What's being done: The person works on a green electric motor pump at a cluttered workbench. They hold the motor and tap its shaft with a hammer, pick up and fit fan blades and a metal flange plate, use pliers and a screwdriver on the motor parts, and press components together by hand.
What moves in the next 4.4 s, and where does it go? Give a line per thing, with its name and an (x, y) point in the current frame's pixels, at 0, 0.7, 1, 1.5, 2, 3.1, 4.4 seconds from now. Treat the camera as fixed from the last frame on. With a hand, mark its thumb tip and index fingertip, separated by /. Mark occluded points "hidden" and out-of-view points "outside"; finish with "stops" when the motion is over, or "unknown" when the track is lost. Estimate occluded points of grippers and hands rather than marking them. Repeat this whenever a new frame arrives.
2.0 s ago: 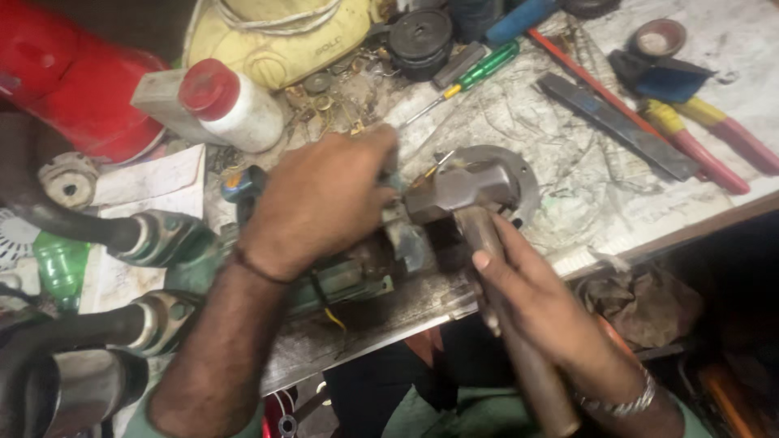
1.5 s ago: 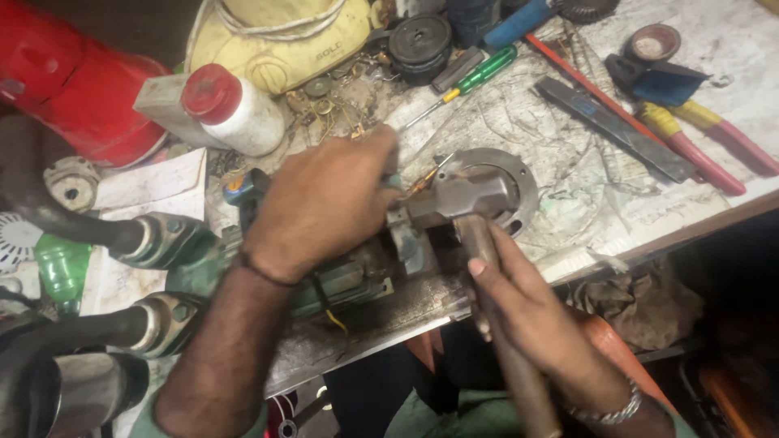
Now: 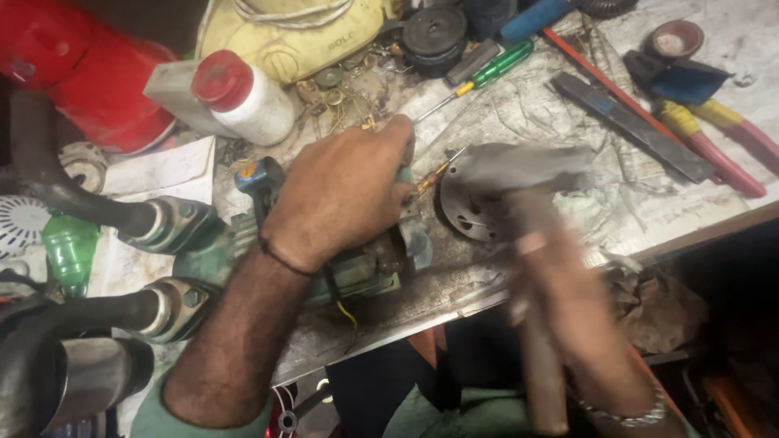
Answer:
steel hammer with wooden handle: (533, 234) (504, 251) (564, 234) (587, 221) (539, 243) (692, 88) (596, 104)
left hand: (399, 190)/(388, 152) (398, 189)/(384, 153) (395, 191)/(383, 158) (395, 194)/(384, 161) (391, 193)/(383, 162) (405, 242)/(395, 161) (399, 220)/(399, 175)
right hand: (526, 234)/(519, 205) (496, 257)/(482, 217) (540, 239)/(532, 201) (565, 223)/(557, 191) (529, 249)/(518, 215) (673, 131)/(693, 74) (513, 231)/(513, 191)

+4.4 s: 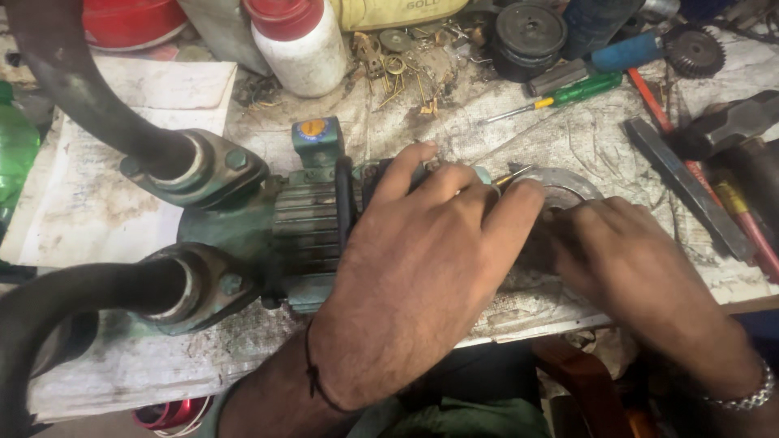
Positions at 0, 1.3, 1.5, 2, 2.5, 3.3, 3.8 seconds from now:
left hand: (490, 234)/(514, 185) (495, 229)/(508, 187) (498, 232)/(508, 186) (494, 231)/(507, 191) (487, 238)/(506, 194) (486, 233)/(513, 142) (470, 227)/(504, 144)
right hand: (552, 262)/(565, 222) (523, 259)/(527, 227) (524, 255)/(527, 224) (518, 264)/(514, 242) (522, 246)/(516, 231) (510, 241)/(505, 217) (503, 221)/(492, 211)

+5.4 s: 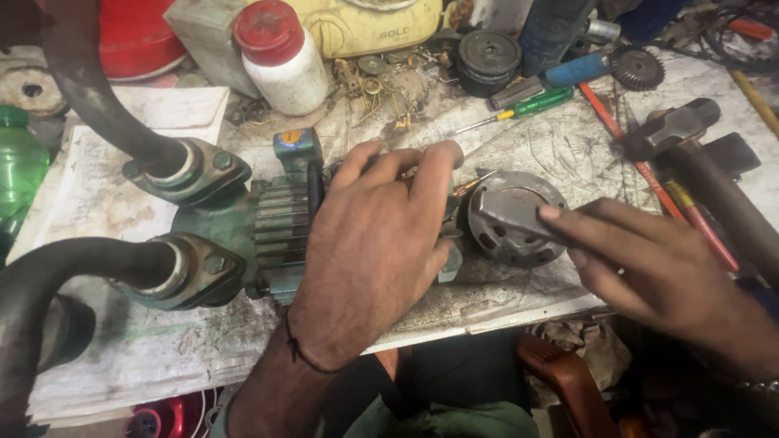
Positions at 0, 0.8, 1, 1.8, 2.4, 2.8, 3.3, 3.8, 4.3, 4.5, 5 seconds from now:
flat metal file: (554, 229) (544, 219) (541, 231) (551, 226) (566, 228) (526, 229) (540, 230) (581, 241) (546, 224) (519, 226) (526, 223)
right hand: (578, 260)/(548, 209) (569, 254)/(544, 215) (575, 266)/(546, 226) (565, 236)/(550, 212) (572, 243)/(566, 204) (580, 248)/(542, 214) (586, 231)/(547, 209) (594, 253)/(584, 207) (595, 234)/(541, 203) (584, 252)/(532, 213) (567, 238)/(524, 216)

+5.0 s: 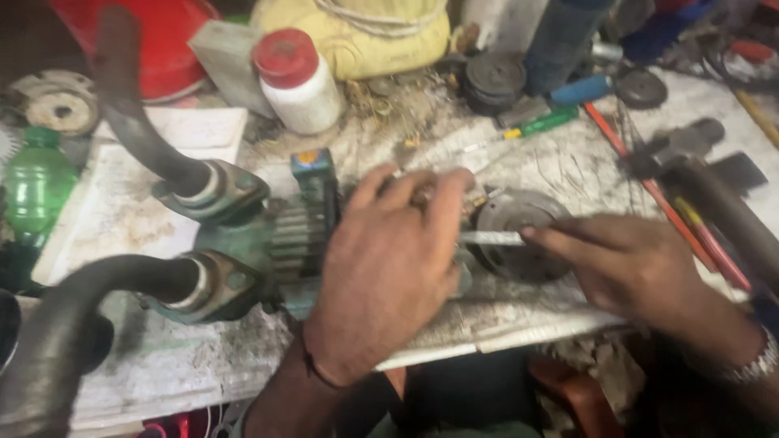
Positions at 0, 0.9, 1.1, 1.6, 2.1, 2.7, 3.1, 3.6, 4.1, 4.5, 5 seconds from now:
steel hammer with wooden handle: (708, 193) (708, 193) (708, 193) (708, 193) (708, 193) (708, 193) (708, 193) (725, 194) (718, 151) stops
flat metal file: (536, 240) (531, 242) (620, 279) (568, 250) (536, 248) (638, 194) (624, 212) (642, 227) stops
left hand: (454, 257)/(466, 171) (456, 264)/(462, 174) (459, 270)/(465, 175) (457, 263)/(465, 169) (455, 268)/(464, 178) (447, 241)/(449, 182) (478, 210)/(468, 173) (437, 175)/(448, 147) (445, 207)/(453, 179) (442, 187)/(451, 166) (463, 286)/(472, 177)
right hand: (577, 255)/(533, 232) (590, 274)/(542, 233) (609, 274)/(594, 233) (589, 251)/(560, 220) (580, 272)/(532, 232) (640, 227)/(644, 183) (609, 216)/(618, 191) (671, 210)/(681, 177) (676, 220)/(703, 207) (674, 221)/(708, 216) (685, 226)/(724, 212)

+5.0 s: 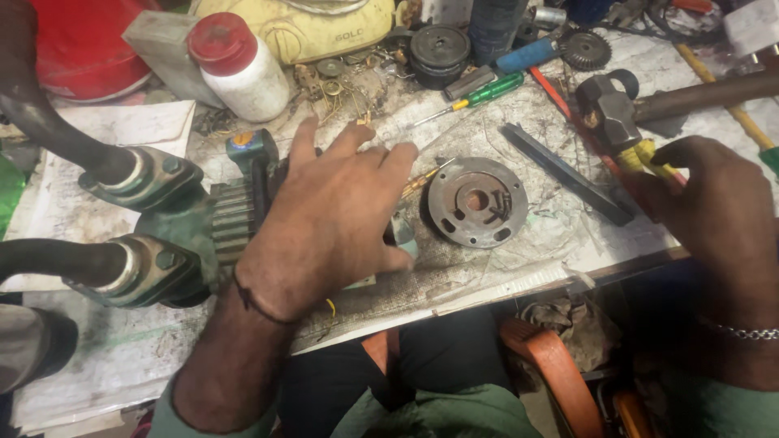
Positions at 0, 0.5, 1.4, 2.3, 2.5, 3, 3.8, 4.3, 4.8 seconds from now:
small amber-handled screwdriver: (416, 184) (416, 184) (480, 125) (451, 151) (451, 153) (445, 151) (450, 153) (447, 152) (433, 175)
left hand: (410, 255)/(406, 147) (404, 246)/(397, 157) (404, 240)/(392, 165) (406, 240)/(391, 175) (407, 241)/(390, 177) (406, 241)/(391, 176) (406, 246)/(389, 183) (399, 240)/(391, 218) (399, 246)/(389, 222)
right hand: (632, 181)/(667, 165) (475, 167)/(464, 154) (483, 145)/(501, 71) (462, 158)/(481, 114) (463, 160)/(481, 114) (454, 163)/(479, 120) (459, 153)/(481, 122) (459, 163)/(471, 132) (458, 194)/(452, 202)

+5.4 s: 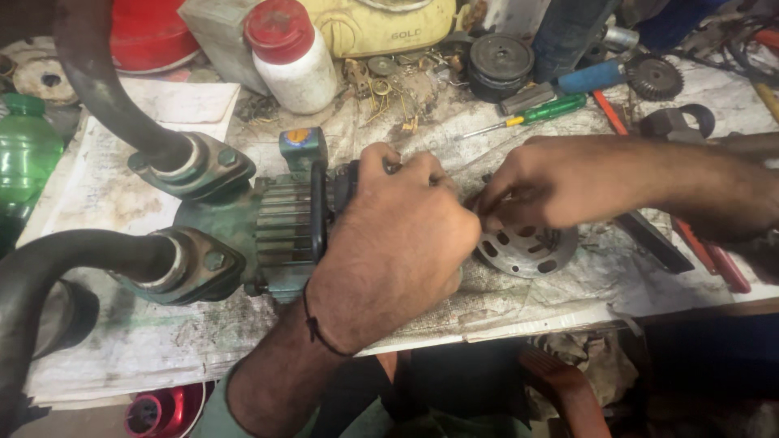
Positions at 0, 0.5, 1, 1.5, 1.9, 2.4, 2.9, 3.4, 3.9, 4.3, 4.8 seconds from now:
small amber-handled screwdriver: (491, 204) (496, 216) (514, 240) (489, 239) hidden hidden hidden (509, 238) (503, 242) (500, 225) (490, 232)
left hand: (443, 259)/(434, 244) (443, 259)/(435, 245) (447, 267)/(442, 225) (440, 249)/(439, 230) (440, 238)/(442, 232) (439, 242)/(443, 236) (439, 243)/(441, 243) (444, 244)/(442, 240) (446, 263)/(433, 232) (444, 267)/(431, 234) (443, 261)/(436, 231)
right hand: (492, 227)/(474, 232) (505, 228)/(491, 220) (530, 270)/(523, 234) (508, 278)/(502, 253) (494, 278)/(500, 251) (512, 276)/(516, 258) (531, 295)/(503, 253) (518, 270)/(505, 247) (513, 267)/(503, 251) (517, 241)/(490, 220) (528, 247)/(505, 234)

